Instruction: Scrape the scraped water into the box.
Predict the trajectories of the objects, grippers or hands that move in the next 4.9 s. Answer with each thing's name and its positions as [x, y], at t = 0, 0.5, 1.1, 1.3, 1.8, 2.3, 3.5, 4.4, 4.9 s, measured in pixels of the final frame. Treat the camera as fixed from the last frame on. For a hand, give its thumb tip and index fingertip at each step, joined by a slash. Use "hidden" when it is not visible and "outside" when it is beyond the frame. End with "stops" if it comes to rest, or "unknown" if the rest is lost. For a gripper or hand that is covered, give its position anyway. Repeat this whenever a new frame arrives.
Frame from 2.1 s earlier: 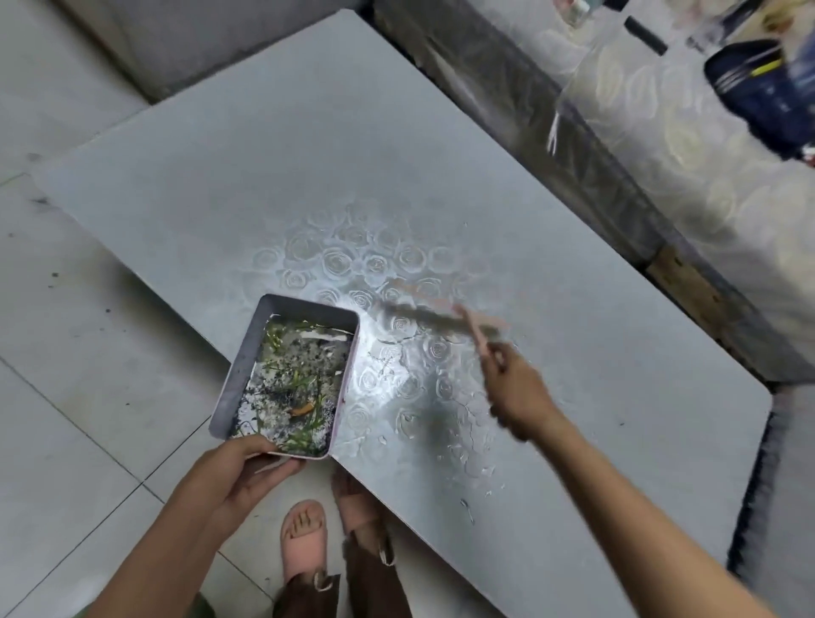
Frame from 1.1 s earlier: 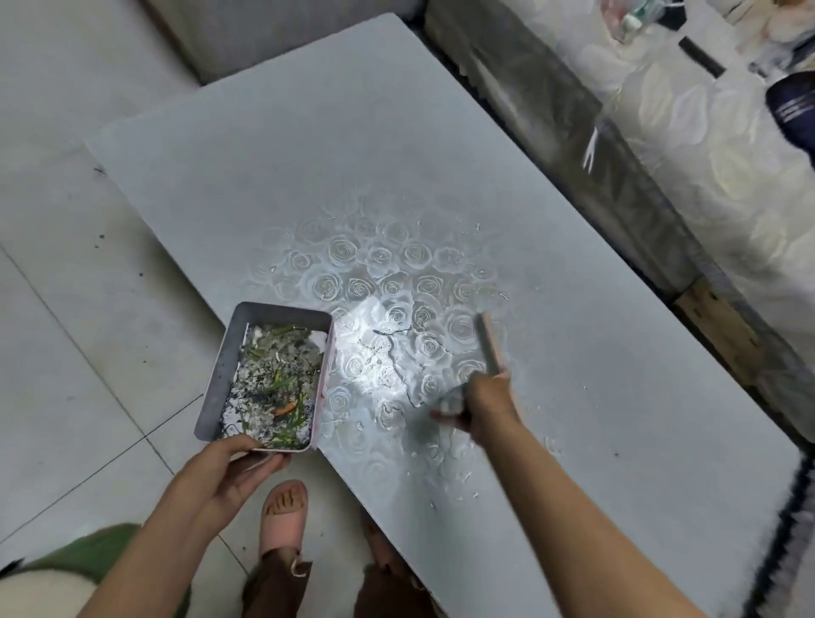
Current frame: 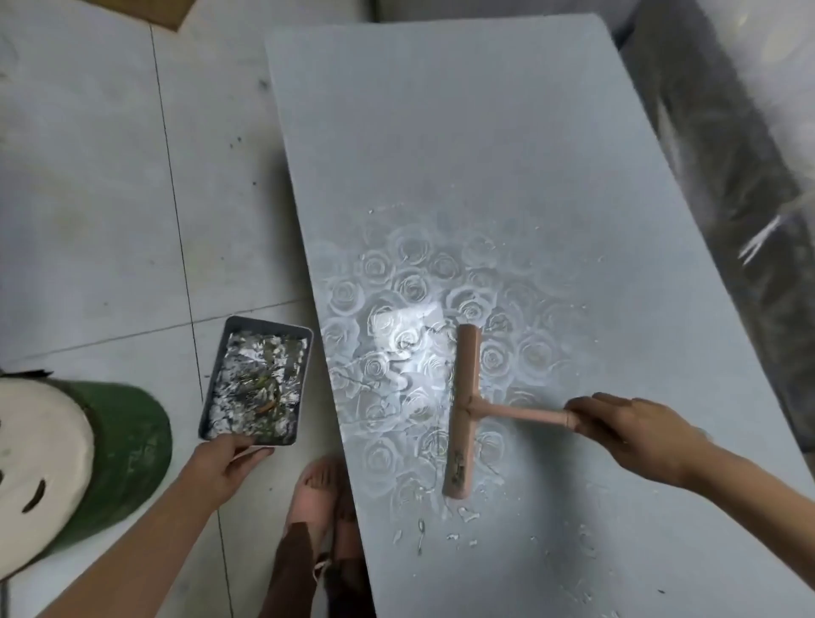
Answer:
rectangular pink box with scraps: [257, 381] [292, 407] [294, 408] [296, 403] [297, 398] [298, 399] [296, 389] [293, 390] [240, 398]
pink squeegee: [490, 409] [440, 400] [420, 373] [402, 372] [384, 356] [405, 374] [380, 352] [329, 295] [400, 336]
left hand: [251, 447]/[255, 434] [309, 468]/[308, 451] [316, 466]/[308, 447] [316, 464]/[311, 447] [316, 457]/[310, 440] [317, 459]/[314, 440] [314, 449]/[309, 430] [310, 452]/[308, 429] [256, 471]/[261, 449]
right hand: [575, 422]/[566, 415] [522, 414]/[509, 401] [501, 372]/[489, 361] [481, 368]/[469, 354] [456, 338]/[442, 331] [473, 350]/[457, 343] [449, 339]/[426, 326] [401, 304]/[389, 289] [441, 401]/[434, 379]

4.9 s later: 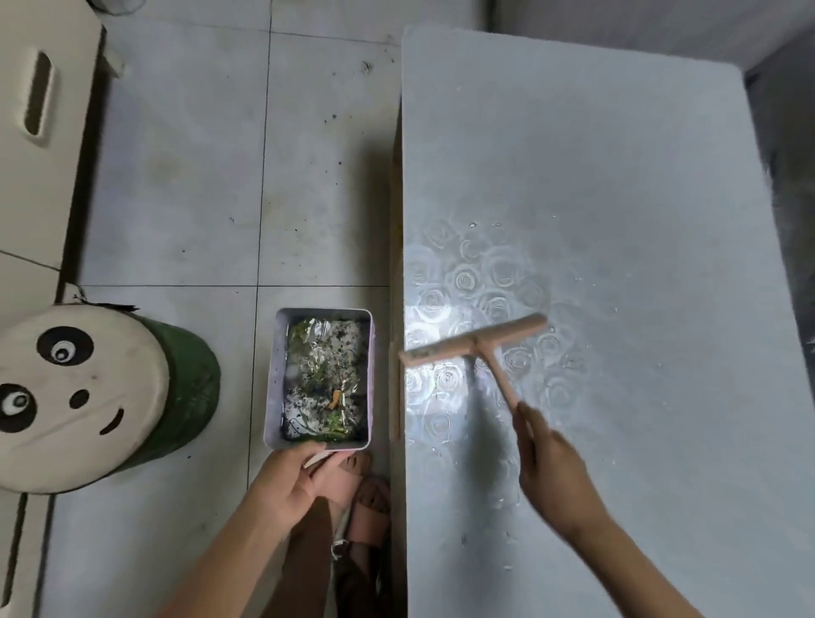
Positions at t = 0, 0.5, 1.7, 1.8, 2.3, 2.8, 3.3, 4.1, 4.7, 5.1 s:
rectangular pink box with scraps: [321, 378] [353, 391] [490, 337] [484, 328] [439, 299] [452, 273] [493, 271] [596, 327] [621, 333] [624, 304]
pink squeegee: [488, 357] [574, 298] [654, 397] [645, 316] [548, 273] [585, 183] [653, 379] [762, 411] [697, 457] [761, 431]
left hand: [327, 451]/[330, 430] [341, 474]/[357, 464] [466, 416]/[474, 404] [464, 409]/[468, 397] [421, 379]/[426, 365] [427, 354]/[435, 343] [469, 346]/[475, 337] [554, 392]/[560, 390] [572, 382]/[566, 383] [563, 337]/[569, 346]
right hand: [520, 431]/[513, 406] [582, 337]/[570, 321] [672, 453]/[652, 431] [662, 377]/[646, 356] [564, 327]/[555, 313] [604, 214]/[594, 213] [683, 437]/[667, 417] [770, 458]/[748, 436] [678, 483]/[658, 469] [753, 440]/[729, 439]

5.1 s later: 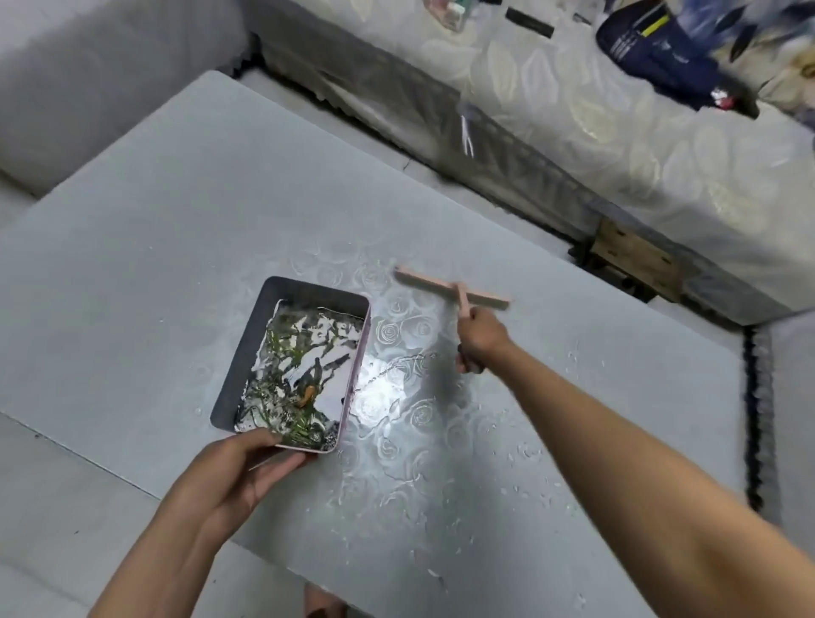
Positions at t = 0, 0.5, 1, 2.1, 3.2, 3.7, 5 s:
rectangular pink box with scraps: [294, 364] [283, 355] [311, 352] [422, 302] [466, 334] [494, 346] [321, 456]
pink squeegee: [462, 299] [453, 346] [446, 399] [532, 242] [594, 365] [670, 339] [518, 386]
left hand: [284, 443]/[300, 433] [268, 434]/[281, 424] [294, 428]/[309, 417] [410, 361]/[415, 360] [456, 396]/[457, 388] [486, 409]/[487, 400] [330, 550]/[346, 527]
right hand: [463, 313]/[460, 318] [459, 372]/[453, 377] [458, 418]/[453, 422] [547, 262]/[537, 255] [604, 409]/[593, 397] [676, 352]/[667, 337] [521, 414]/[514, 407]

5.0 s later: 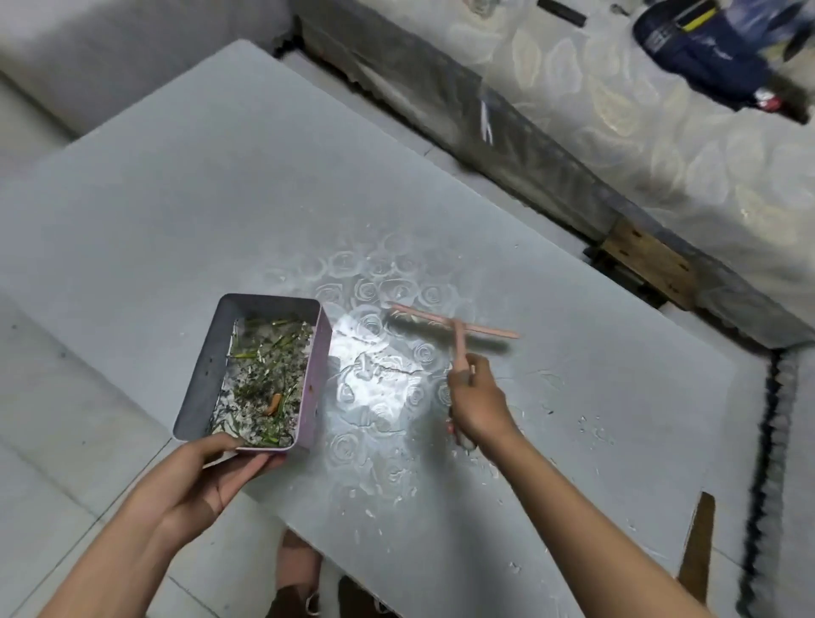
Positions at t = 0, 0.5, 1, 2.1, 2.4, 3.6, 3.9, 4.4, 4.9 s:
rectangular pink box with scraps: [256, 372] [151, 462] [135, 542] [211, 524] [210, 522] [209, 518] [209, 519] [212, 517] [214, 515]
pink squeegee: [458, 340] [349, 385] [409, 438] [366, 385] [317, 417] [302, 412] [236, 471] [229, 464] [257, 431]
left hand: [249, 452]/[270, 439] [159, 547]/[180, 524] [176, 607]/[179, 586] [266, 548]/[261, 536] stops
right hand: [455, 365]/[454, 361] [356, 434]/[361, 420] [496, 445]/[489, 436] [423, 342]/[420, 347] [367, 370]/[368, 373] [339, 368]/[345, 365] [269, 417]/[277, 412] [256, 412]/[269, 405] [281, 383]/[293, 377]

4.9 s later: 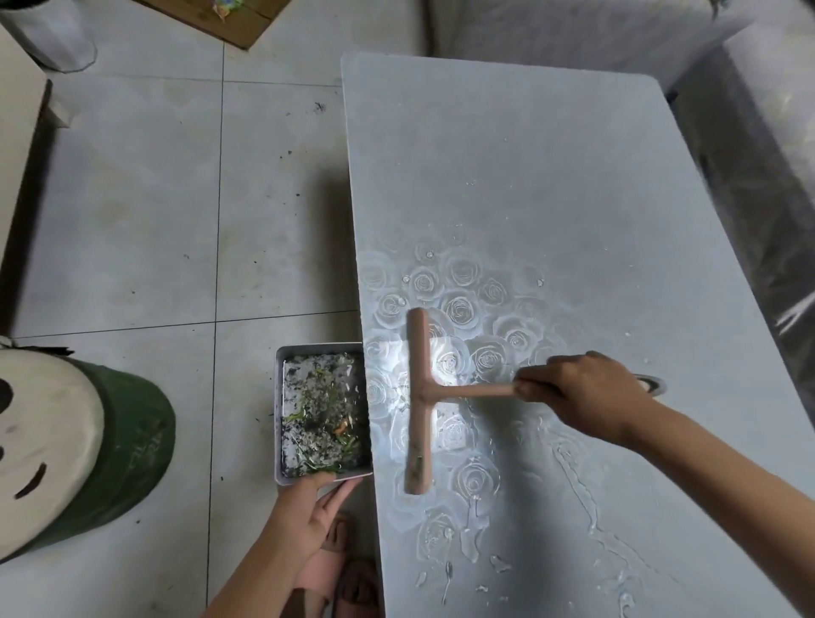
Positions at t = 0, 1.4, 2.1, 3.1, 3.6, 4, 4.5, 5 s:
rectangular pink box with scraps: [325, 413] [324, 412] [324, 415] [262, 393] [257, 385] [289, 383] [340, 389] [388, 398]
pink squeegee: [446, 392] [523, 401] [470, 372] [429, 302] [440, 221] [490, 389] [600, 299] [694, 360]
left hand: [338, 485]/[335, 464] [338, 482]/[341, 462] [339, 485]/[330, 463] [266, 471]/[261, 438] [253, 468]/[254, 438] [279, 468]/[279, 434] [324, 478]/[326, 441] [370, 492]/[379, 469]
right hand: [516, 377]/[517, 379] [601, 397]/[595, 399] [540, 362]/[534, 362] [462, 363]/[454, 327] [469, 241]/[458, 237] [526, 457]/[510, 424] [609, 343]/[599, 335] [715, 407]/[692, 399]

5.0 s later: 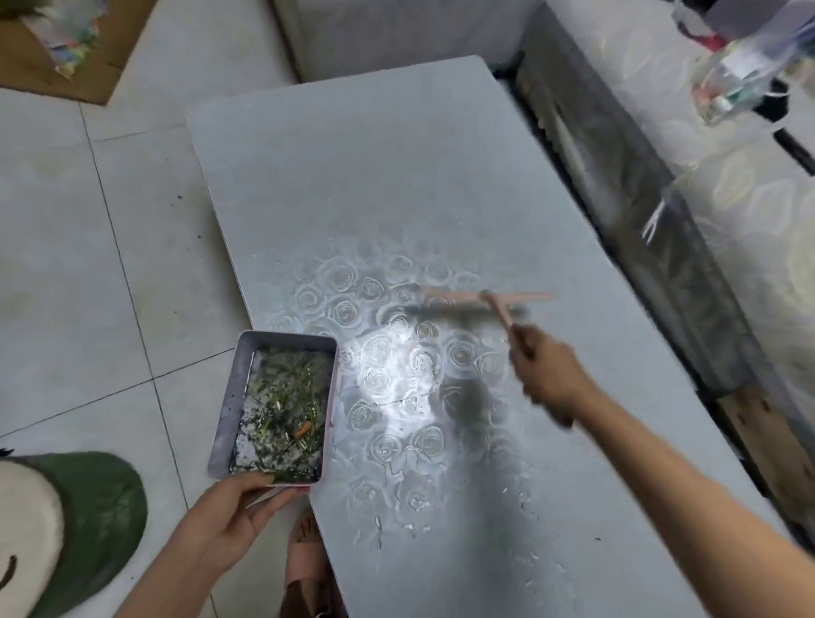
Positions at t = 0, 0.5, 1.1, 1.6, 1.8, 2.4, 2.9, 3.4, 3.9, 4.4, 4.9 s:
rectangular pink box with scraps: [276, 408] [266, 438] [220, 486] [226, 491] [236, 485] [261, 495] [270, 496] [267, 493] [265, 472] stops
pink squeegee: [498, 310] [443, 442] [452, 473] [457, 523] [405, 503] [457, 541] [398, 510] [375, 469] [351, 457] [331, 457] [340, 434]
left hand: [273, 484]/[284, 464] [271, 524]/[284, 500] [232, 569]/[245, 544] [223, 571]/[229, 548] [230, 565]/[237, 545] [277, 558]/[277, 546] [292, 559]/[298, 543] [289, 551]/[294, 535] [289, 533]/[285, 513] [289, 534]/[281, 520] [285, 532]/[280, 519]
right hand: [513, 341]/[506, 338] [428, 498]/[432, 476] [424, 506]/[427, 497] [444, 562]/[443, 540] [377, 535]/[398, 505] outside/[524, 609] [470, 539]/[454, 523] [444, 470]/[429, 460] [417, 441]/[398, 433] [392, 439]/[372, 429] [396, 426]/[386, 414]

